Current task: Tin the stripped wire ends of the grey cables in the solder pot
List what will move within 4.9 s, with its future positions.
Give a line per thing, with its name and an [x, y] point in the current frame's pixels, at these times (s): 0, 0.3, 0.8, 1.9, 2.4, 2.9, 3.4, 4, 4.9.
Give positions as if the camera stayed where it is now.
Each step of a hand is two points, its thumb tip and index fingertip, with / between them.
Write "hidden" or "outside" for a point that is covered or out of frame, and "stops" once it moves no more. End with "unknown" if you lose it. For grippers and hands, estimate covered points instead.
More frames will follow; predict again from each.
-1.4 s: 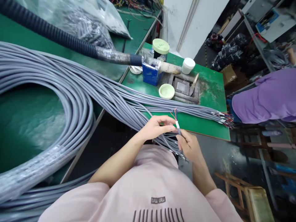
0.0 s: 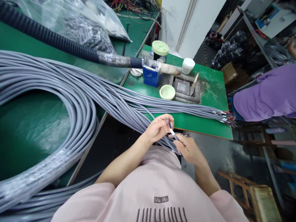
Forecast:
grey cable with stripped wire ends: [175, 137] [175, 137] [180, 135] [180, 127] [177, 132] [181, 119] [181, 118] [191, 114] [191, 114]
left hand: [168, 122]/[171, 121] [170, 125]/[169, 126] [175, 123]/[173, 124] [173, 117]/[171, 119] [162, 107]/[162, 109] [158, 106]/[161, 107] stops
right hand: [175, 141]/[168, 138] [175, 141]/[169, 140] [179, 138]/[175, 131] [176, 120]/[175, 123] [176, 107]/[180, 113] [170, 90]/[173, 93] [169, 91]/[171, 92] [186, 85]/[187, 87] [186, 86]/[188, 87]

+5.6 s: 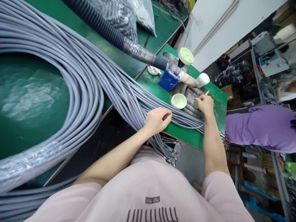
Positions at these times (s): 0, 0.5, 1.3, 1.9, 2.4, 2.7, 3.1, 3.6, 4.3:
grey cable with stripped wire ends: [193, 128] [192, 147] [190, 134] [188, 150] [189, 152] [189, 153] [185, 153] [185, 152] [179, 145]
left hand: [170, 115]/[171, 117] [181, 121]/[181, 114] [186, 123]/[190, 127] [188, 139]/[189, 145] [193, 149]/[190, 144] [193, 150]/[186, 145] [190, 148]/[186, 144] [187, 144]/[185, 141] [182, 132]/[180, 134]
right hand: [197, 99]/[197, 101] [193, 117]/[196, 126] [188, 138]/[184, 141] [189, 130]/[190, 130] [211, 125]/[204, 131] [192, 134]/[192, 133] [207, 127]/[203, 131] [191, 133]/[187, 136] [181, 146]/[175, 143]

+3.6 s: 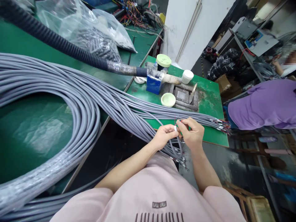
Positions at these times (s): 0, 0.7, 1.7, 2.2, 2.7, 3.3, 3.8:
grey cable with stripped wire ends: [179, 141] [172, 136] [175, 142] [177, 143] [177, 143] [177, 144] [176, 135]
left hand: [179, 133]/[178, 132] [171, 123]/[172, 127] [178, 133]/[180, 133] [180, 137]/[182, 137] [180, 138]/[182, 138] [180, 137]/[183, 136] [173, 121]/[177, 121]
right hand: [178, 122]/[177, 126] [175, 137]/[166, 134] [186, 117]/[186, 116] [183, 123]/[186, 119] [184, 124]/[187, 120] [181, 121]/[184, 117] [177, 136]/[173, 132]

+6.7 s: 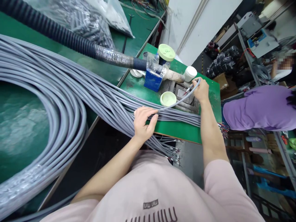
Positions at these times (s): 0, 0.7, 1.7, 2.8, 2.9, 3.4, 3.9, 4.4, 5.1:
grey cable with stripped wire ends: [179, 101] [181, 146] [180, 150] [177, 148] [177, 149] [178, 149] [179, 151] [181, 166] [175, 115]
left hand: [157, 116]/[158, 112] [179, 132]/[183, 138] [178, 135]/[181, 141] [175, 132]/[180, 137] [175, 133]/[180, 137] [176, 133]/[180, 137] [180, 134]/[184, 137] [187, 143]/[190, 140] [182, 123]/[182, 121]

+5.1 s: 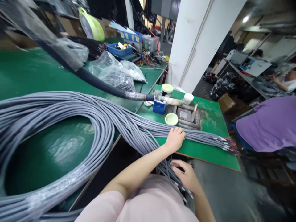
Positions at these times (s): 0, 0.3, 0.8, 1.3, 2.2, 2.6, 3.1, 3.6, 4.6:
grey cable with stripped wire ends: hidden [194, 145] [181, 156] [184, 158] [186, 158] [187, 154] [187, 151] [191, 147] [198, 141]
left hand: [184, 139]/[185, 137] [186, 146]/[185, 146] [182, 151]/[182, 150] [182, 147]/[182, 146] [184, 149]/[180, 151] [181, 146]/[179, 148] [177, 141]/[176, 143] [173, 138]/[173, 139] [172, 139]/[173, 140]
right hand: [175, 167]/[172, 162] [216, 151]/[212, 141] [182, 164]/[176, 164] [184, 160]/[179, 163] [183, 151]/[182, 144] [183, 148]/[181, 147] [181, 136]/[180, 139] [174, 117]/[176, 119] [190, 113]/[192, 115]

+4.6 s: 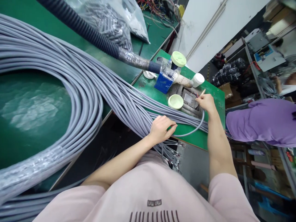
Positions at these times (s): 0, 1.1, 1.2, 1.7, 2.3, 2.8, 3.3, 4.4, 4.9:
grey cable with stripped wire ends: [197, 129] [194, 125] [194, 125] [194, 125] [201, 144] [191, 153] [190, 151] [182, 153] [178, 153]
left hand: [176, 126]/[175, 126] [176, 126]/[175, 127] [176, 126]/[175, 127] [176, 127]/[175, 127] [177, 127]/[177, 127] [186, 132]/[183, 130] [186, 136]/[187, 130] [185, 143]/[186, 147] [183, 139]/[184, 144]
right hand: [197, 99]/[197, 101] [193, 99]/[194, 100] [194, 98]/[194, 100] [193, 99]/[194, 100] [196, 114]/[198, 120] [188, 131]/[186, 134] [191, 136]/[192, 127] [197, 134]/[190, 130] [206, 125]/[189, 126]

